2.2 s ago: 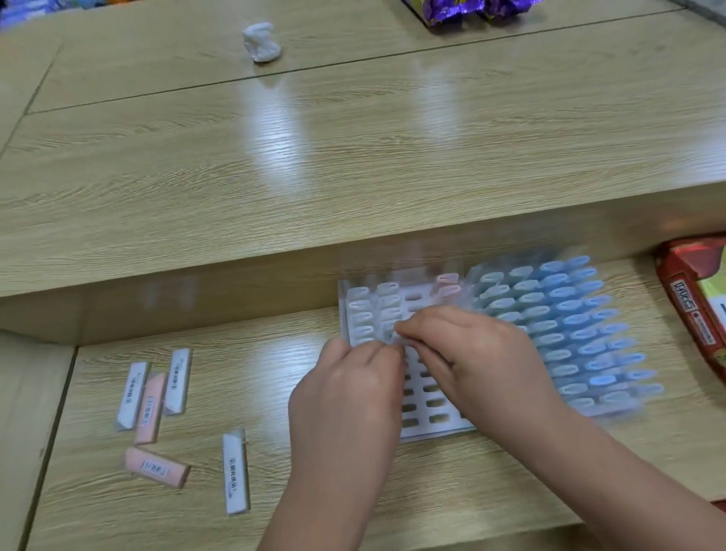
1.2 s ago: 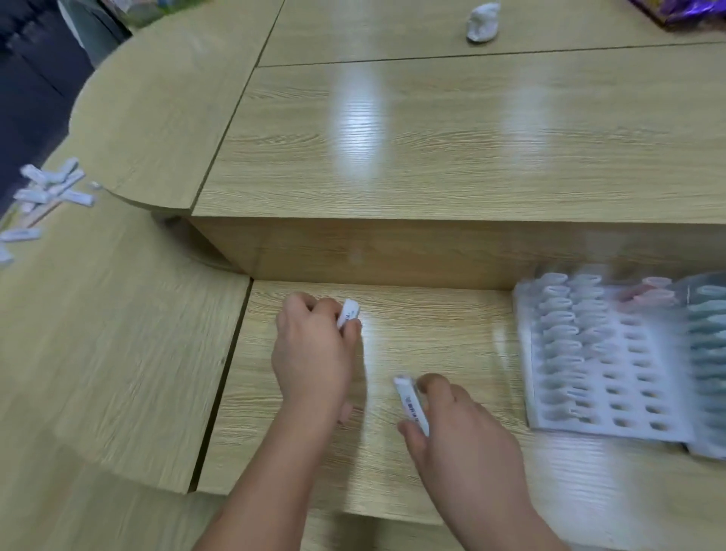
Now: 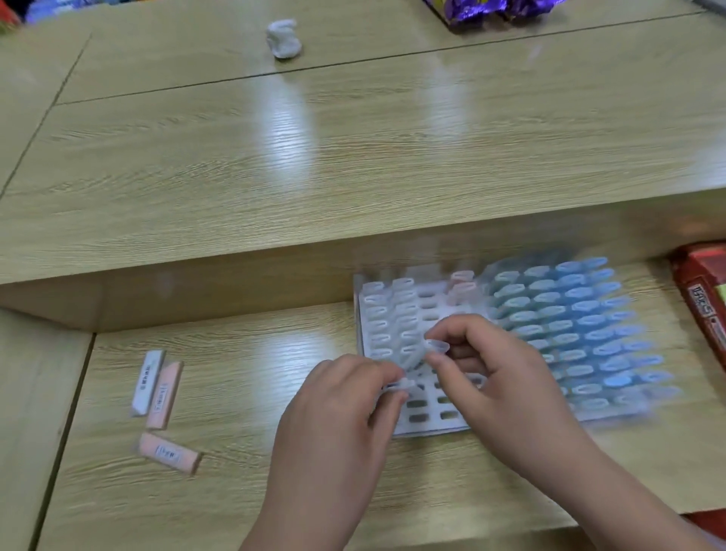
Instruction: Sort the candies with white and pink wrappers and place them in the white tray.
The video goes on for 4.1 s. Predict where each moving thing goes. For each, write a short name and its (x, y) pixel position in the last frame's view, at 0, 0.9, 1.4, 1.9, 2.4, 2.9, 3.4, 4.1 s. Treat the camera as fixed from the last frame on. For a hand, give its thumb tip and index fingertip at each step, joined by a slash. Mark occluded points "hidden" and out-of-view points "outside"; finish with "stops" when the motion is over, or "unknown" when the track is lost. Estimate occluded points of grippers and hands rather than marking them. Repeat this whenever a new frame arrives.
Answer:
white wrapped candy: (425, 351) (407, 353) hidden hidden hidden hidden hidden hidden
white wrapped candy: (147, 382) (147, 382) (147, 382) (130, 369) (262, 378) (419, 350) (404, 401) (406, 397)
pink wrapped candy: (169, 452) (169, 452) (169, 452) (193, 416) (340, 424) (475, 299) (470, 295) (464, 301)
left hand: (405, 395)/(405, 379) (414, 395)/(413, 361) (110, 398)/(103, 377) (138, 370)/(135, 371) (255, 390)/(274, 366) (422, 359)/(432, 345) (417, 442)/(420, 376) (428, 402)/(413, 366)
right hand: (427, 356)/(427, 342) (453, 381)/(415, 354) (132, 427)/(173, 369) (189, 409)/(194, 394) (332, 436)/(319, 394) (475, 304)/(469, 295) (473, 305)/(482, 295) (451, 387)/(453, 375)

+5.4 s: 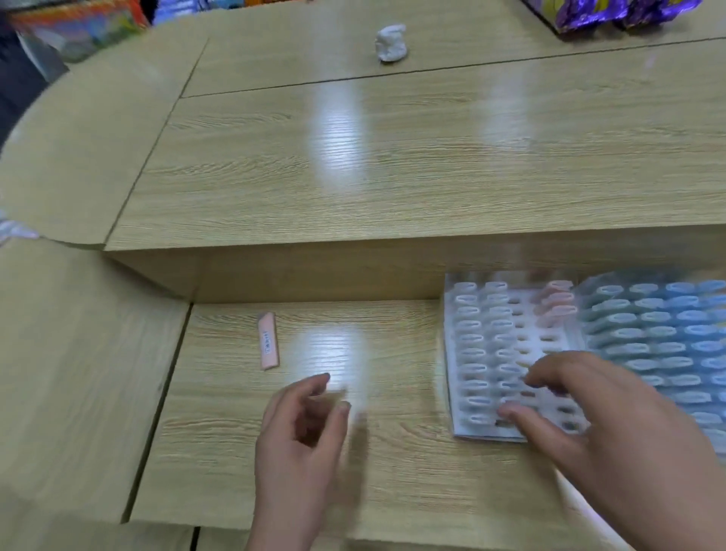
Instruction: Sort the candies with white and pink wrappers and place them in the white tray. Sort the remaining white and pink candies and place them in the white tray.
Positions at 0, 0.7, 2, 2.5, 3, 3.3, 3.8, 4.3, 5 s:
pink wrapped candy: (268, 341) (338, 376) (575, 326) (575, 324) (574, 358) hidden hidden hidden hidden
left hand: (346, 403)/(332, 379) (336, 387)/(326, 398) (544, 362)/(499, 288) (543, 360)/(499, 287) outside outside outside outside outside
right hand: (503, 418)/(522, 393) (335, 363)/(331, 343) (583, 335)/(580, 325) (586, 339)/(585, 327) outside outside outside outside outside

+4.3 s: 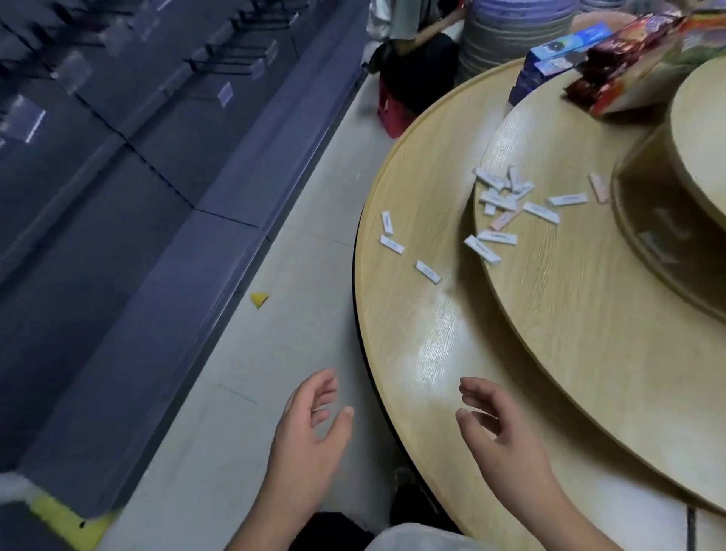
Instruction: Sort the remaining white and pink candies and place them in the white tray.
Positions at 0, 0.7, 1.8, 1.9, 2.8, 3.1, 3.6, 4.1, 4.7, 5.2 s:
white wrapped candy: (387, 223) (387, 223) (414, 199) (432, 185) hidden hidden hidden hidden hidden hidden
white wrapped candy: (391, 244) (391, 244) (389, 241) (384, 240) (454, 254) (504, 234) hidden hidden hidden hidden
white wrapped candy: (428, 272) (428, 272) hidden hidden (458, 252) (509, 232) hidden hidden hidden hidden
white wrapped candy: (672, 223) (672, 223) (672, 223) (672, 223) (672, 223) (672, 223) (672, 223) (671, 219) (626, 211) (580, 183)
white wrapped candy: (657, 247) (657, 247) (657, 247) (657, 247) (657, 247) (657, 247) (657, 247) (646, 250) (587, 256) hidden
bunch of white wrapped candies: (501, 193) (501, 193) (501, 193) (501, 193) (507, 185) (517, 188) (539, 173) stops
left hand: (346, 411)/(339, 376) (374, 201)/(392, 182) (411, 200)/(413, 198) (424, 188)/(434, 182) (500, 197)/(526, 180) (517, 201)/(546, 189) (567, 167)/(586, 168) (614, 210)/(645, 204) (585, 203)/(624, 206) (572, 167)/(615, 163)
right hand: (459, 416)/(459, 389) (420, 275)/(434, 264) (390, 244)/(392, 245) (384, 238)/(382, 241) (457, 247)/(470, 245) (501, 226)/(515, 233) (575, 213)/(598, 221) (602, 233)/(641, 244) (559, 248)/(588, 251) (513, 198)/(572, 215)

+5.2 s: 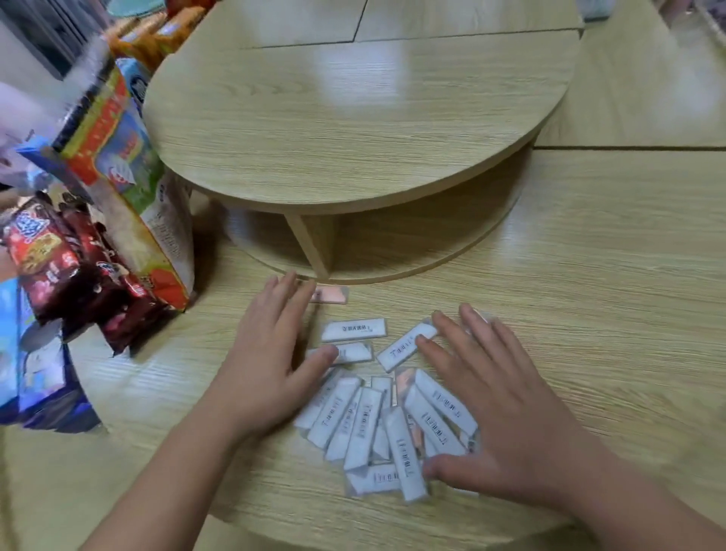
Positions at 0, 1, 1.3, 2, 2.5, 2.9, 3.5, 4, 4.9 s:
pink wrapped candy: (328, 294) (336, 331) (334, 327) (343, 351) (342, 360) (342, 367) (327, 371) (333, 354) hidden
pink wrapped candy: (406, 392) (406, 392) (406, 392) (411, 367) (390, 355) (359, 353) stops
bunch of white wrapped candies: (346, 415) (331, 397) (336, 396) (333, 397) hidden hidden hidden (305, 382) (377, 355)
bunch of wrapped candies: (438, 415) (444, 399) (438, 403) (447, 376) (448, 375) (449, 369) (455, 359) (449, 361) (441, 341)
left hand: (330, 345)/(313, 278) (352, 403)/(324, 342) (377, 402)/(333, 323) (359, 404)/(323, 324) (343, 411)/(339, 393) (339, 385)/(328, 374) (335, 376)/(310, 373) (350, 356)/(342, 350) (400, 319)/(409, 320)
right hand: (414, 466)/(420, 340) (417, 399)/(419, 313) (386, 431)/(415, 324) (403, 393)/(421, 316) (424, 378)/(415, 309) (411, 379)/(418, 326) (412, 376)/(460, 309) (414, 399)/(469, 336) (408, 338)/(408, 336)

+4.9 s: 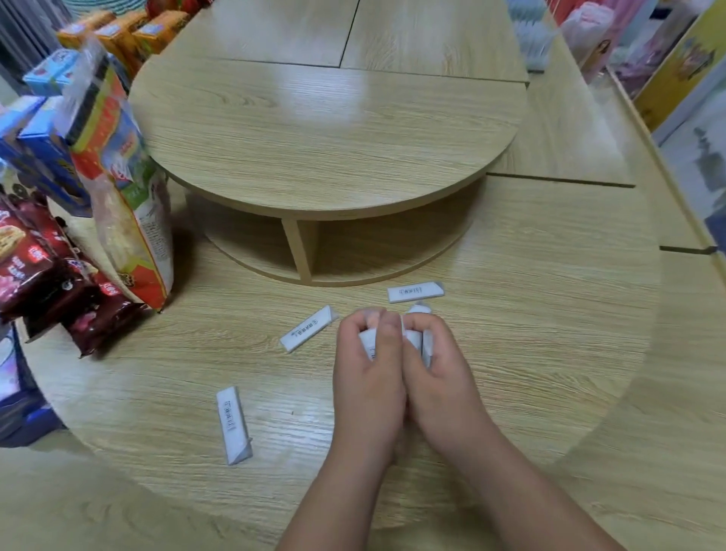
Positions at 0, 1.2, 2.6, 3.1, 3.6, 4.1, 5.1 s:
pink wrapped candy: (359, 338) (359, 338) (359, 338) (337, 319) hidden hidden (353, 519)
bunch of white wrapped candies: (373, 341) (286, 345) (242, 378) (284, 319) (296, 318) (264, 347) (244, 445)
bunch of wrapped candies: (417, 335) (408, 334) (408, 358) (353, 333) (357, 324) (382, 315) (360, 476)
left hand: (388, 312)/(393, 315) (319, 333)/(304, 328) (268, 386)/(253, 374) (303, 333)/(282, 302) (304, 337)/(288, 306) (272, 373)/(259, 352) (277, 444)/(267, 397)
right hand: (391, 331)/(392, 329) (393, 343)/(405, 278) (410, 375)/(420, 370) (328, 336)/(371, 317) (338, 343)/(368, 324) (366, 339)/(381, 335) (365, 483)/(333, 448)

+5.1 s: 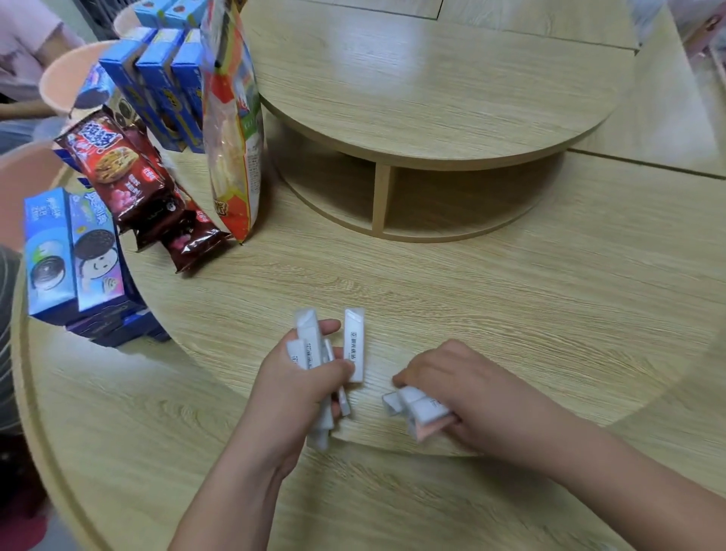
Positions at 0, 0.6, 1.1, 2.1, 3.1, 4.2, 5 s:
pink wrapped candy: (434, 426) (630, 451) outside outside outside outside (623, 59)
bunch of white wrapped candies: (321, 364) (374, 373) (566, 520) outside outside outside (619, 68)
bunch of wrapped candies: (417, 409) (616, 443) outside outside outside outside (620, 48)
left hand: (350, 367)/(342, 327) (403, 389)/(396, 340) outside/(597, 504) outside outside outside (625, 65)/(604, 68)
right hand: (421, 415)/(394, 381) (577, 468)/(577, 427) outside/(628, 547) outside outside outside (632, 53)/(601, 39)

